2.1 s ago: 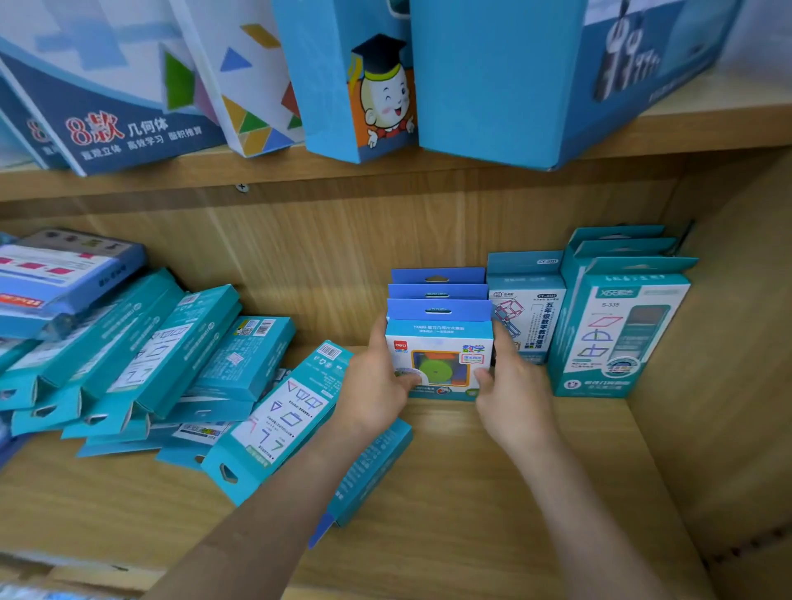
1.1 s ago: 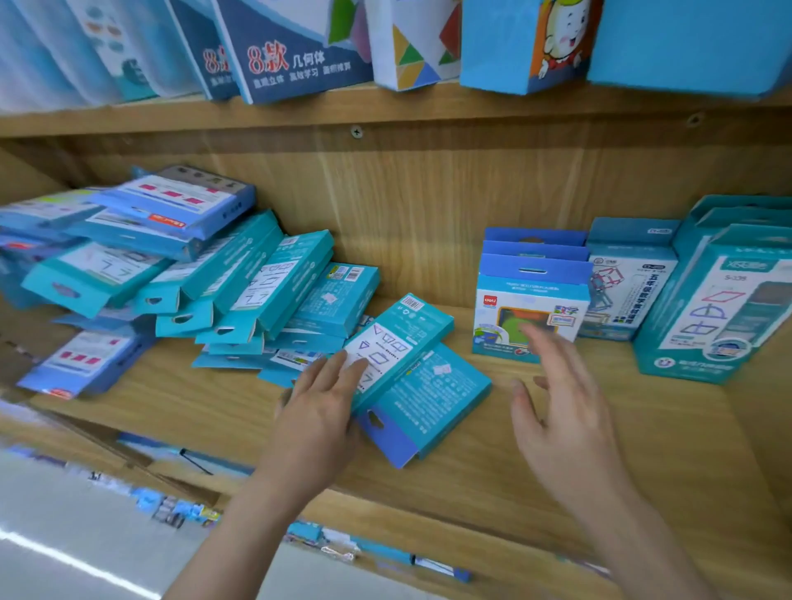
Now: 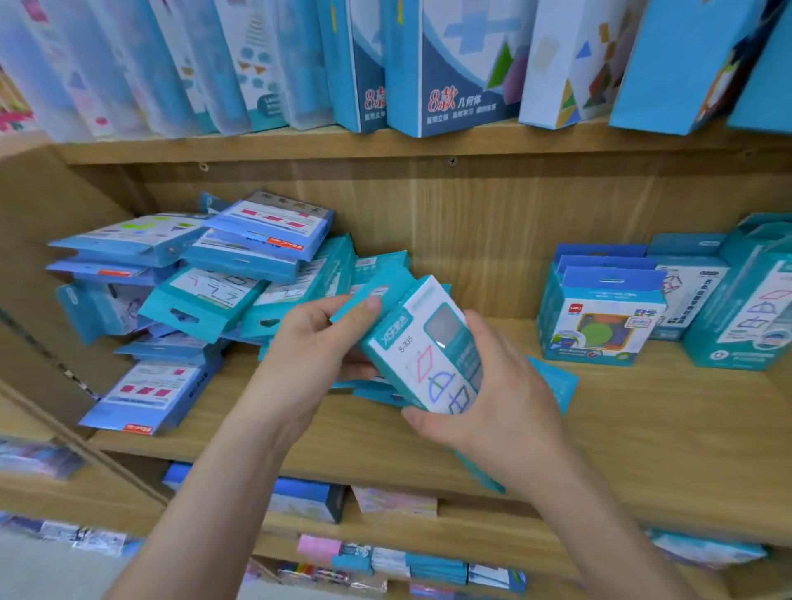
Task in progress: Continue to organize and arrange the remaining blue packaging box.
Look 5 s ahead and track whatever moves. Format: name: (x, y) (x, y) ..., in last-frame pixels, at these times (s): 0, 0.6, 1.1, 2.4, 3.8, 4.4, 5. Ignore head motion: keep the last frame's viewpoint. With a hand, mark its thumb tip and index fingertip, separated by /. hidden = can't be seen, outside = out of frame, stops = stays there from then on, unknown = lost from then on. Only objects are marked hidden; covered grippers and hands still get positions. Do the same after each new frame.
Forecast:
bunch of blue-tabbed Deli boxes: (603, 309) (603, 309) (603, 309) (616, 289) (610, 306) (586, 306) (576, 304)
tall teal geometry kit box: (427, 359) (574, 405) outside hidden outside stops
left hand: (382, 300)/(399, 314) (549, 372)/(560, 364) outside/(771, 350) (703, 316)/(704, 262) (611, 314)/(621, 233) (588, 318)/(590, 245) (560, 318)/(550, 276)
right hand: (401, 422)/(448, 313) (532, 423)/(552, 372) (768, 413)/outside (774, 399)/outside (633, 312)/(630, 282) (616, 313)/(621, 272) (616, 314)/(603, 277)

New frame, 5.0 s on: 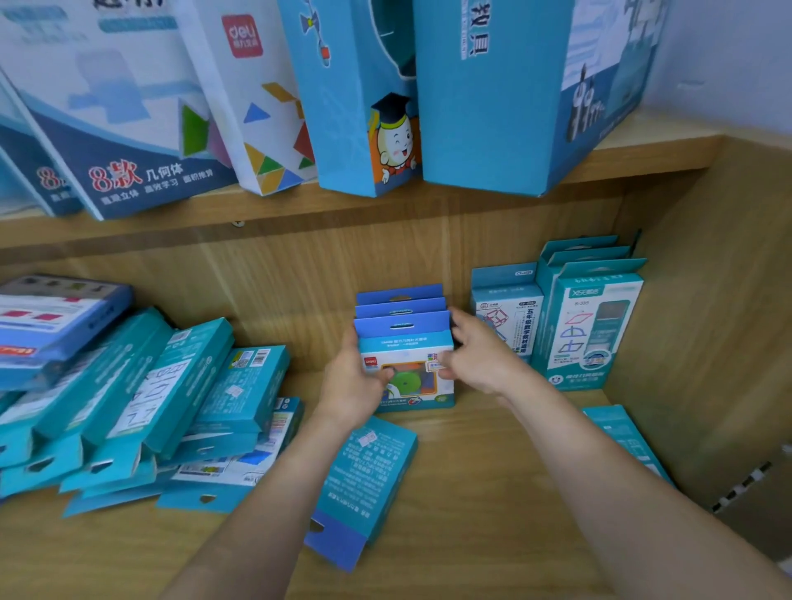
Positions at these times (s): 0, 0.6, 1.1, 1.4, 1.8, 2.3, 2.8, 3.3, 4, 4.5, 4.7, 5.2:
tall teal geometry kit box: (629, 445) (651, 529) (655, 523) (647, 501) (610, 408) (594, 363) (591, 351) (602, 348) stops
blue-tabbed Deli box with green disc: (360, 489) (360, 489) (360, 489) (360, 489) (360, 489) (360, 489) (360, 489) (365, 472) (337, 491) (348, 535) (309, 537) (298, 542)
left hand: (390, 370)/(377, 326) (511, 464)/(548, 428) outside/(697, 528) (651, 595)/(672, 531) (591, 361)/(587, 360) (584, 351)/(563, 333) (588, 370)/(551, 316) (396, 528)/(361, 450) (322, 504)/(326, 495) (312, 498)/(311, 451) (268, 463)/(263, 418) (251, 449)/(263, 456)
right hand: (439, 360)/(419, 324) (587, 421)/(564, 378) (629, 451)/(587, 398) (622, 410)/(594, 393) (646, 387)/(640, 345) (625, 423)/(655, 336) (613, 421)/(633, 344) (489, 482)/(489, 404) (336, 497)/(339, 507) (358, 439)/(362, 421) (350, 451)/(351, 423) (354, 448)/(349, 436)

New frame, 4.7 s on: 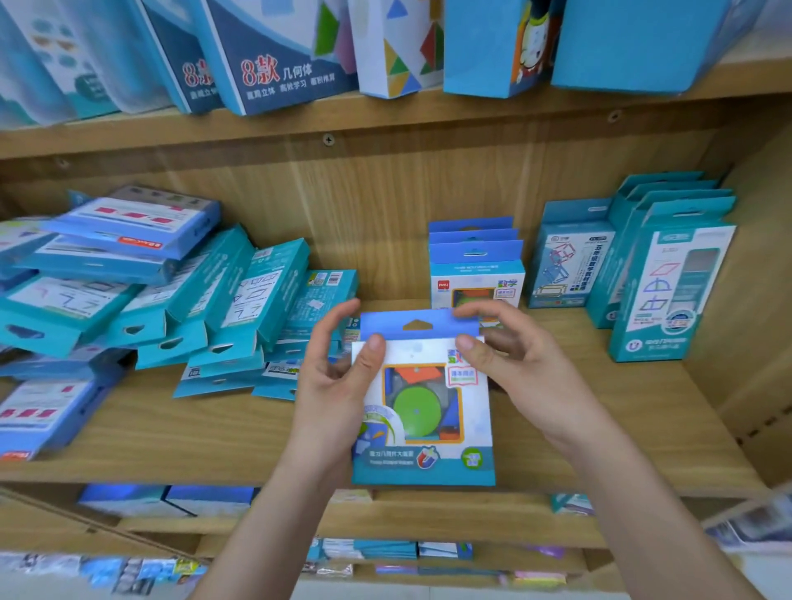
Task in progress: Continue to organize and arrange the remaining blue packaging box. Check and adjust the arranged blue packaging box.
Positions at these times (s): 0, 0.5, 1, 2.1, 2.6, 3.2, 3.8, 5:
blue-tabbed Deli box with green disc: (422, 402) (431, 392) (428, 366) (409, 401) (394, 400) (392, 413) stops
tall teal geometry kit box: (257, 299) (257, 299) (257, 299) (263, 285) (260, 261) (266, 307) (350, 317) (397, 332)
tall teal geometry kit box: (208, 303) (208, 303) (208, 303) hidden (211, 211) (160, 229) (288, 270) (310, 322)
left hand: (385, 342)/(373, 309) (382, 321)/(391, 330) (306, 377)/(324, 362) (242, 346)/(239, 288) (193, 250)/(156, 232) (220, 270)/(197, 235) (281, 233)/(307, 253) (280, 239)/(278, 234)
right hand: (456, 338)/(451, 319) (475, 324)/(464, 318) (458, 344)/(457, 331) (432, 382)/(442, 351) (367, 400)/(399, 347) (263, 383)/(281, 241) (307, 368)/(374, 287) (344, 353)/(400, 308)

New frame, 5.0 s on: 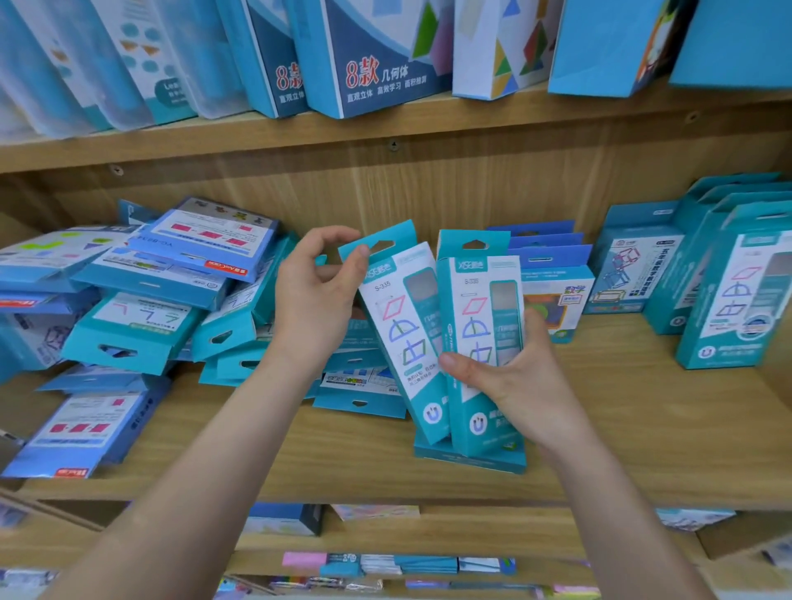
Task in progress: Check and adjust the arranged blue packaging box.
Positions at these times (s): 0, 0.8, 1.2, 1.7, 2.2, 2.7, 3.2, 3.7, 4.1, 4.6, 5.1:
blue-tabbed Deli box with green disc: (470, 455) (470, 455) (470, 455) (470, 455) (470, 455) (470, 455) (470, 455) (477, 404) (474, 409) (474, 408) (543, 365)
tall teal geometry kit box: (484, 340) (488, 368) (727, 348) outside outside (785, 317) outside (788, 323) stops
tall teal geometry kit box: (406, 332) (453, 283) (596, 330) (790, 275) outside stops
left hand: (363, 245)/(360, 241) (444, 289)/(441, 291) (574, 280)/(551, 270) (771, 272)/(752, 250) (686, 341)/(730, 307) (722, 354)/(722, 319) (720, 372)/(706, 312) (530, 441)/(514, 396) (494, 434)/(441, 390) (471, 462)/(436, 378) (518, 396)/(489, 307)
right hand: (439, 363)/(482, 316) (431, 377)/(510, 287) (637, 330)/outside (783, 343)/outside (739, 326)/outside (746, 329)/outside (773, 351)/outside (635, 418)/(623, 353) (515, 430)/(511, 380) (519, 399)/(535, 366) (598, 364)/(595, 338)

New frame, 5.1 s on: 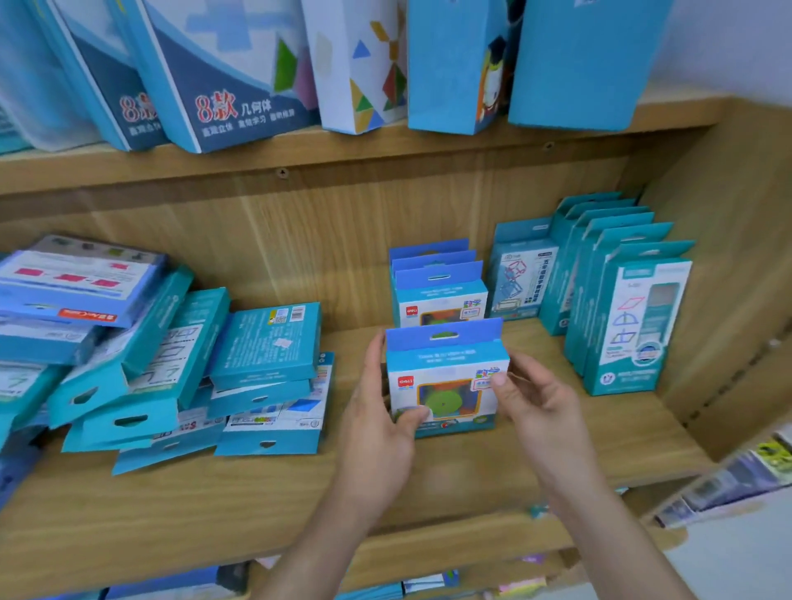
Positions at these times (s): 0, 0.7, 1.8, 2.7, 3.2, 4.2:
bunch of blue-tabbed Deli boxes: (437, 285) (437, 285) (434, 261) (420, 262) stops
blue-tabbed Deli box with green disc: (447, 379) (450, 336) (447, 323) (444, 307) stops
teal box with blue and yellow shapes: (280, 414) (280, 414) (280, 414) (280, 414) (305, 408) (402, 401)
left hand: (424, 413)/(387, 330) (427, 365)/(401, 321) (412, 256)/(424, 264) (340, 397)/(361, 378) (287, 452)/(300, 428) (356, 428)/(349, 400)
right hand: (490, 373)/(486, 348) (469, 339)/(466, 304) (470, 231)/(451, 254) (445, 339)/(435, 296) (362, 455)/(346, 382) (417, 390)/(413, 343)

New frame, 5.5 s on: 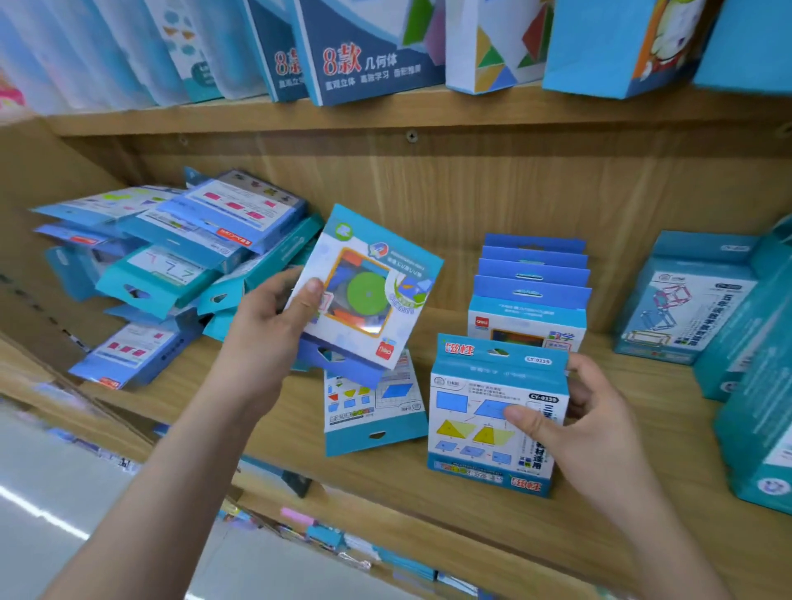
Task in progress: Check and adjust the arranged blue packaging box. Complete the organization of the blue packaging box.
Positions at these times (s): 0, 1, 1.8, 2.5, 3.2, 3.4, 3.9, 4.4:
teal box with blue and yellow shapes: (495, 417) (695, 455) (726, 446) (726, 446) (726, 446) (726, 446) (689, 484) (383, 320)
blue-tabbed Deli box with green disc: (365, 292) (491, 359) (525, 371) (526, 354) (527, 352) stops
left hand: (316, 281)/(332, 275) (523, 408)/(543, 421) (477, 357)/(477, 316) (498, 357)/(489, 321) (494, 352)/(474, 305) (473, 345)/(461, 286) (645, 469)/(618, 387) (336, 320)/(337, 293)
right hand: (502, 412)/(531, 368) (682, 461)/(777, 449) (537, 417)/(578, 336) (516, 405)/(560, 325) (563, 394)/(600, 307) (684, 398)/(731, 329) (672, 493)/(667, 410) (468, 358)/(474, 291)

